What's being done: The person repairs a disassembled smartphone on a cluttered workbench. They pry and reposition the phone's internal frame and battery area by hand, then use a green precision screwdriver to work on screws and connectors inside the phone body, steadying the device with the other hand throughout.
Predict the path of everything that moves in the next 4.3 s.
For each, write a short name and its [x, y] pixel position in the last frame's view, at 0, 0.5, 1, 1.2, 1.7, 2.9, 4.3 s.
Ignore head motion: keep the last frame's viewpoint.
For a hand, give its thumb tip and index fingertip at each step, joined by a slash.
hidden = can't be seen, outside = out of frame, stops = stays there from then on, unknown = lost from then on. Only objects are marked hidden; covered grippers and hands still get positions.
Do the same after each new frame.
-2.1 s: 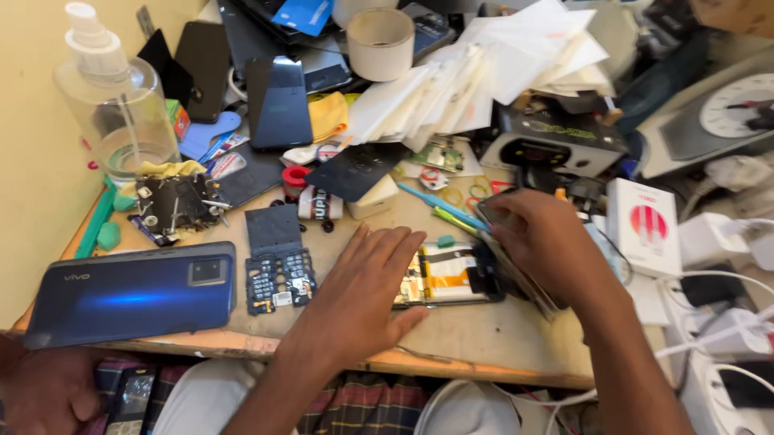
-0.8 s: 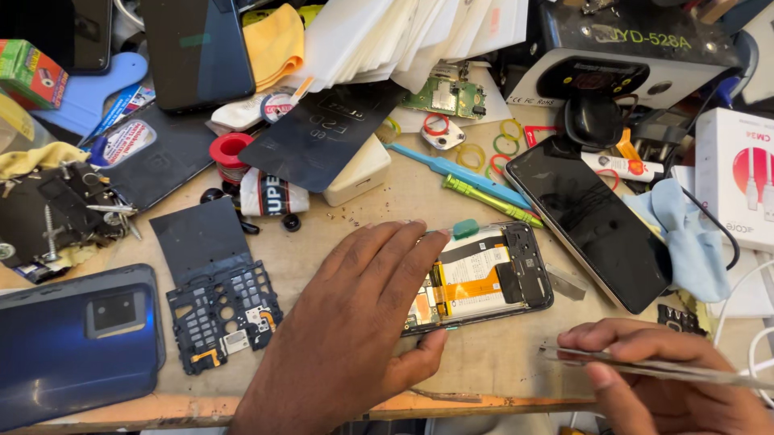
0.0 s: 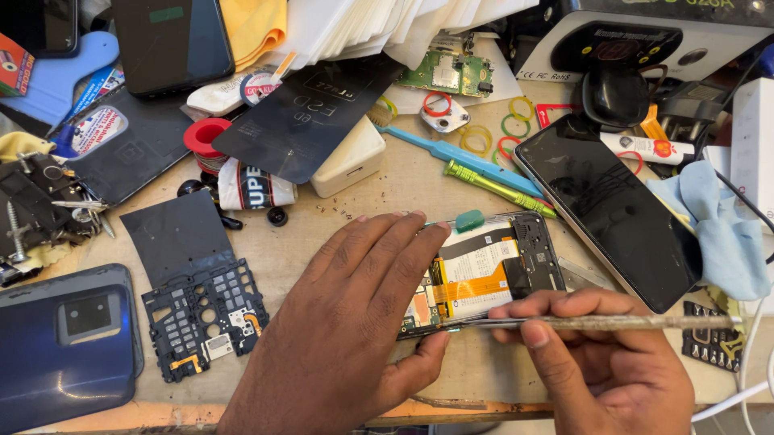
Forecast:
opened smartphone body: [466, 275] [466, 275] [466, 275] [466, 275] [466, 275] [464, 270] [423, 234]
metal tweezers with wrapped handle: [605, 323] [597, 310] [634, 316] [670, 321] [558, 213] [579, 235] [579, 235]
left hand: [440, 345]/[433, 225] [437, 346]/[437, 224] [462, 349]/[446, 327] [458, 336]/[448, 324] [558, 335]/[542, 326] [410, 333]/[427, 189] [373, 303]/[370, 185]
right hand: [538, 330]/[562, 309] [532, 320]/[554, 300] [578, 328]/[601, 303] [609, 333]/[629, 306] [570, 254]/[581, 195] [455, 316]/[477, 316] [535, 260]/[539, 217]

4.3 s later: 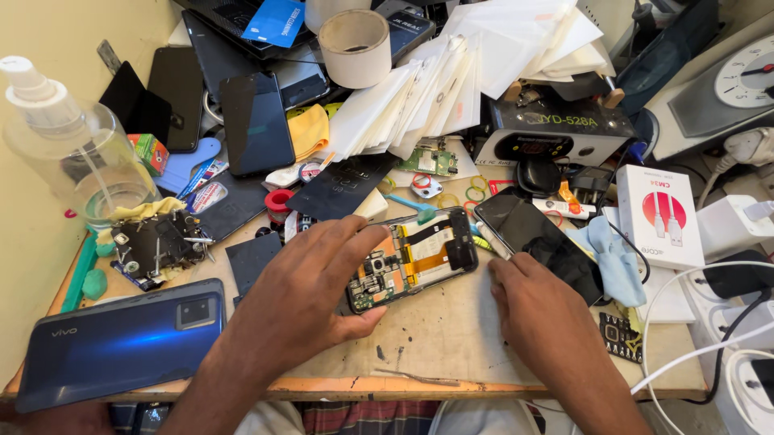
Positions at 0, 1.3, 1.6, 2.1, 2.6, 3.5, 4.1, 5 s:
opened smartphone body: [409, 260] [436, 302] stops
black inner frame cover with flap: [253, 260] [254, 290] [244, 245] [368, 253] [460, 283] [402, 302] [407, 301] [408, 298]
left hand: [377, 316]/[376, 231] [331, 395]/[315, 368] [294, 274]/[267, 242] [368, 248]/[367, 245] [402, 370]/[370, 299] [415, 373]/[390, 306] [412, 369]/[398, 339] [416, 373]/[390, 341]
right hand: [498, 293]/[500, 261] [343, 308]/[297, 299] [321, 238]/[289, 230] [392, 292]/[373, 197] [487, 331]/[483, 272] [443, 360]/[424, 320] [439, 363]/[438, 319] [447, 364]/[447, 322]

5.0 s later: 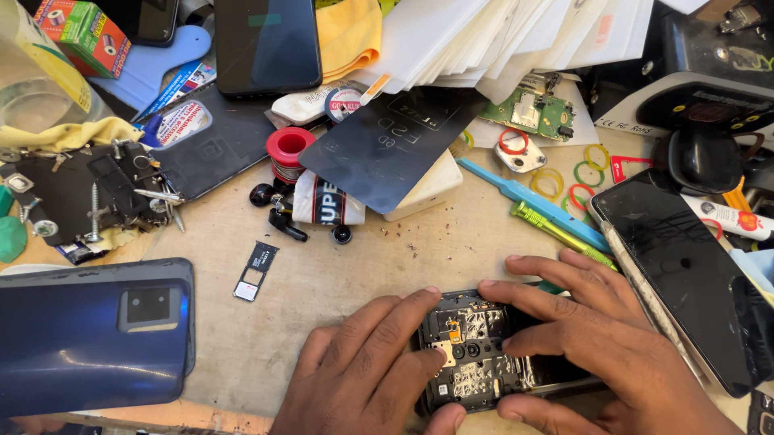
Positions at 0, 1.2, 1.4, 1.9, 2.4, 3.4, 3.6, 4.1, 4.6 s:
black inner frame cover with flap: [493, 350] [488, 353] [488, 352] [488, 353] [517, 335] [443, 232] [455, 238] [498, 339] [493, 344]
left hand: [461, 411]/[429, 357] [451, 403]/[433, 327] [454, 404]/[434, 338] [455, 407]/[440, 357] [489, 386]/[452, 319] [368, 277]/[367, 271] [381, 287]/[373, 272] [463, 410]/[460, 366] outside/[461, 381]
right hand: [505, 407]/[516, 352] [506, 411]/[503, 352] [509, 410]/[499, 355] [515, 416]/[498, 360] [610, 388]/[631, 312] [490, 395]/[495, 371] [485, 394]/[487, 362] [554, 415]/[557, 344] [518, 401]/[514, 345]

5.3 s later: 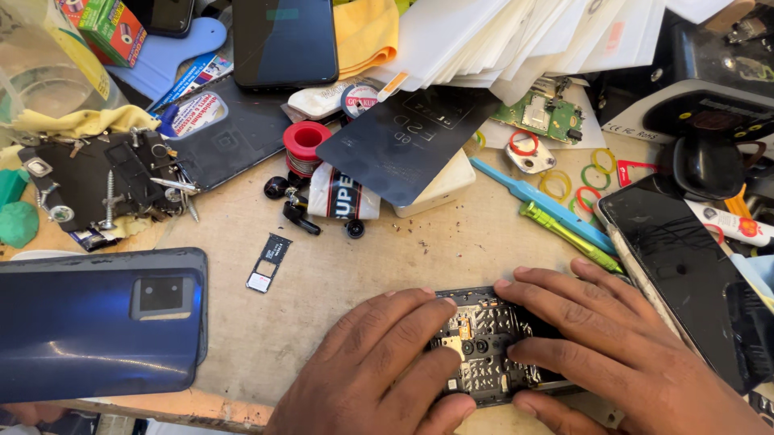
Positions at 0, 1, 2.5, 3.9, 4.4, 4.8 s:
black inner frame cover with flap: [496, 346] [507, 325] [495, 356] stops
left hand: [468, 408]/[447, 355] [462, 408]/[452, 358] [484, 396]/[457, 325] unknown
right hand: [521, 402]/[523, 359] [534, 392]/[511, 293] [456, 288]/[460, 280] [526, 373]/[516, 352] [522, 383]/[511, 359] [513, 377]/[499, 349]

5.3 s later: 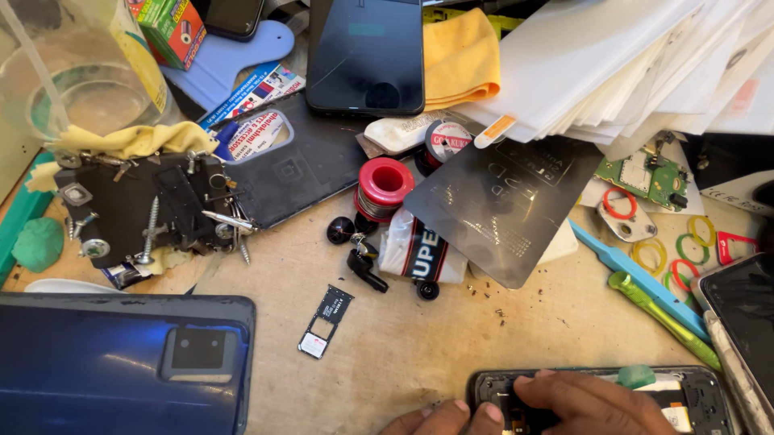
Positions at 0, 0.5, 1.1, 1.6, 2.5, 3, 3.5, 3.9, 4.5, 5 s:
right hand: [529, 426]/[533, 416] [529, 403]/[531, 385] [550, 400]/[538, 383] outside/[536, 382] [699, 358]/[690, 326] [516, 406]/[496, 372] [543, 402]/[524, 365] [538, 396]/[525, 366] [556, 417]/[525, 375] [652, 331]/[655, 293]

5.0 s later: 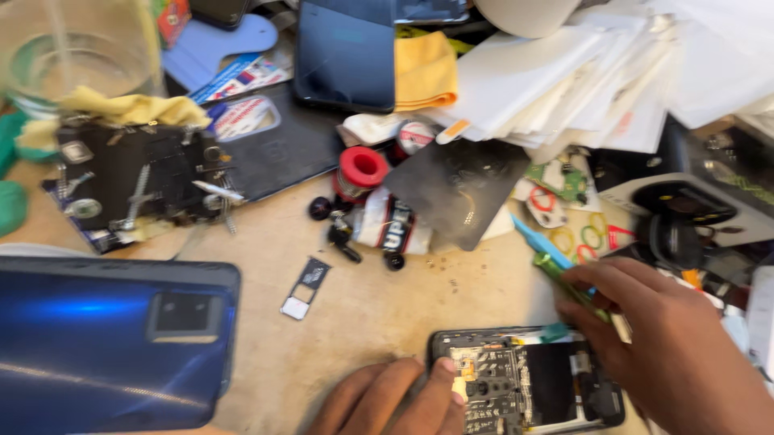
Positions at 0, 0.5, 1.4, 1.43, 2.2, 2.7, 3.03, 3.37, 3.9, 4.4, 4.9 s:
green precision screwdriver: [568, 284] [657, 281] [563, 310] [564, 310] [587, 330] [583, 335] [581, 349] [542, 348] [494, 356] [541, 333] [527, 330]
left hand: [454, 396]/[457, 396] [458, 404]/[475, 378] [462, 402]/[476, 380] [462, 402]/[475, 380] [462, 405]/[477, 382] [463, 401]/[476, 381] [468, 401]/[476, 380] [462, 403]/[478, 375] [464, 410]/[478, 375] [499, 425]/[481, 359] [500, 434]/[480, 370]
right hand: [560, 307]/[562, 276] [606, 291]/[619, 240] [550, 323]/[611, 263] [550, 324]/[611, 264] [560, 330]/[645, 272] [554, 333]/[630, 275] [546, 346]/[615, 292] [509, 355]/[546, 333] [489, 368]/[492, 321] [512, 345]/[556, 317] [521, 363]/[542, 314]

